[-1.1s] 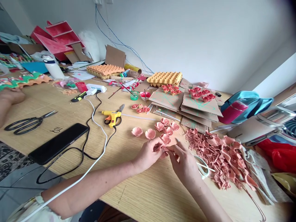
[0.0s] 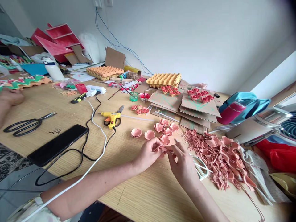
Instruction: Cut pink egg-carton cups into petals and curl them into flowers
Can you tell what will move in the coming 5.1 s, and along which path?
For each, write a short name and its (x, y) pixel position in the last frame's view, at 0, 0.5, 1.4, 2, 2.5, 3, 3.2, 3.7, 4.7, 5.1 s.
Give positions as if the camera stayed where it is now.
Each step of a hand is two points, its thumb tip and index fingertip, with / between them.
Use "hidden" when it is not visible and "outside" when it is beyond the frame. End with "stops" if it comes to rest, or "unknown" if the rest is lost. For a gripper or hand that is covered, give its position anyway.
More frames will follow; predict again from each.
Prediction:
pink egg-carton petal cup: (163, 149) (162, 149) (160, 148) (162, 151) (162, 151) (167, 147) (167, 147) (165, 149) (162, 150) (154, 133)
pink egg-carton petal cup: (149, 134) (149, 134) (149, 134) (149, 134) (149, 134) (149, 134) (150, 135) (158, 145) (161, 152) (154, 135)
left hand: (164, 149)/(162, 149) (163, 151)/(162, 150) (166, 150)/(163, 148) (163, 157)/(167, 148) (165, 157)/(167, 148) (155, 141)/(157, 127) (151, 141)/(153, 133) (158, 152)/(166, 140) (159, 155)/(165, 149) (154, 139)/(156, 132)
right hand: (170, 151)/(164, 148) (170, 152)/(165, 152) (171, 152)/(165, 150) (173, 151)/(168, 151) (173, 152)/(169, 153) (178, 149)/(174, 148) (178, 148)/(174, 147) (176, 150)/(171, 150) (173, 153)/(166, 150) (174, 152)/(170, 151)

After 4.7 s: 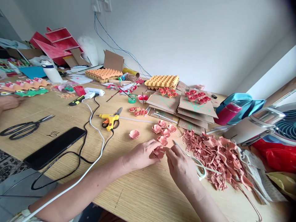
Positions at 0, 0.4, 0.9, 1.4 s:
pink egg-carton petal cup: (160, 151) (152, 135) stops
pink egg-carton petal cup: (159, 154) (152, 137) stops
left hand: (157, 157)/(163, 150) (152, 141)/(154, 134) (151, 138)/(152, 130) (137, 136)/(137, 133)

